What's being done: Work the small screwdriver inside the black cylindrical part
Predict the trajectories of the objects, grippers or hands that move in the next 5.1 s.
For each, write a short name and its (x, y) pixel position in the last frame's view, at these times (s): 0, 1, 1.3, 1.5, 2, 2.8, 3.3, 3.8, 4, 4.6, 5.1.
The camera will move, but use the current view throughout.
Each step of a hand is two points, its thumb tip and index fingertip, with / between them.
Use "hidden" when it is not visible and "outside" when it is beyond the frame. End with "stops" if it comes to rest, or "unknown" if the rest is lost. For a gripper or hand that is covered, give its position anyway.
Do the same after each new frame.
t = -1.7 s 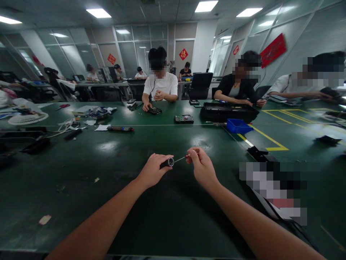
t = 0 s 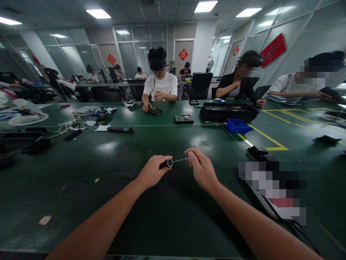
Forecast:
right hand: (190, 153)/(184, 155) (194, 148)/(190, 151) (190, 150)/(187, 154) (186, 152)/(190, 160) (190, 151)/(185, 155) (190, 150)/(187, 152) (195, 147)/(192, 151) (192, 149)/(188, 152) (192, 149)/(188, 152) (187, 151)/(188, 157) (188, 153)/(186, 156)

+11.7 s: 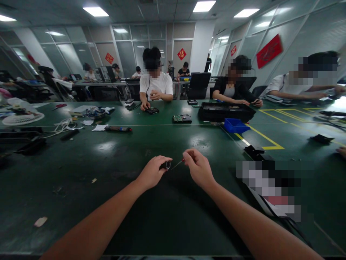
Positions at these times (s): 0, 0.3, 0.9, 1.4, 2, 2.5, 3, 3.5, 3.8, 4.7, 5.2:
left hand: (166, 168)/(173, 160) (167, 165)/(171, 156) (167, 164)/(170, 154) (166, 164)/(169, 154) (166, 165)/(170, 155) (166, 164)/(169, 154) (167, 165)/(171, 154) (169, 167)/(172, 156) (168, 166)/(171, 155) stops
right hand: (184, 153)/(183, 157) (186, 152)/(184, 152) (186, 151)/(184, 152) (181, 155)/(185, 159) (183, 154)/(180, 151) (183, 155)/(182, 152) (190, 147)/(189, 152) (187, 149)/(186, 154) (183, 153)/(185, 157) (186, 153)/(184, 151) (187, 153)/(184, 150)

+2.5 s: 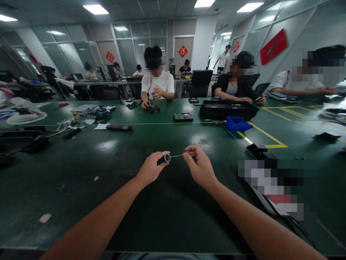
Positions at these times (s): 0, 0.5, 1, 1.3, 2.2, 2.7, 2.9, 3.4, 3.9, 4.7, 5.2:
small red-handled screwdriver: (181, 155) (184, 155) (184, 154) (183, 156) (182, 156) (182, 155) (181, 154) (181, 154) (183, 156) (189, 148) (188, 149)
left hand: (167, 163)/(171, 153) (168, 163)/(172, 153) (170, 165)/(174, 154) (170, 165)/(172, 153) (169, 164)/(171, 153) (168, 163)/(171, 153) (168, 163)/(170, 152) (168, 164)/(171, 153) (168, 164)/(172, 156) (178, 166)/(176, 163) (186, 173)/(185, 169)
right hand: (184, 153)/(184, 151) (192, 145)/(190, 151) (189, 148)/(187, 152) (185, 151)/(187, 156) (188, 151)/(185, 149) (188, 152)/(185, 148) (188, 151)/(185, 152) (187, 149)/(185, 150) (191, 145)/(189, 151) (202, 142)/(197, 144) (199, 143)/(195, 145)

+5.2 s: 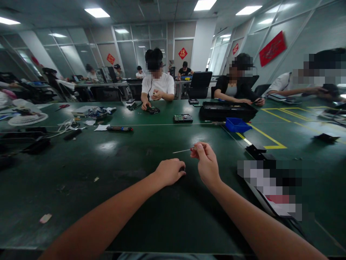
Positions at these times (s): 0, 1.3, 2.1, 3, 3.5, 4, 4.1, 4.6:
black cylindrical part with silver rim: hidden (20, 170) hidden hidden (111, 149) (172, 166) (175, 168) (167, 162)
left hand: (186, 173)/(185, 170) (23, 164)/(30, 162) unknown
right hand: (198, 144)/(194, 146) (194, 146)/(190, 148) (193, 146)/(190, 148) (191, 146)/(188, 149) (192, 146)/(188, 150) (196, 144)/(193, 146) (198, 144)/(195, 144) (198, 144)/(194, 147)

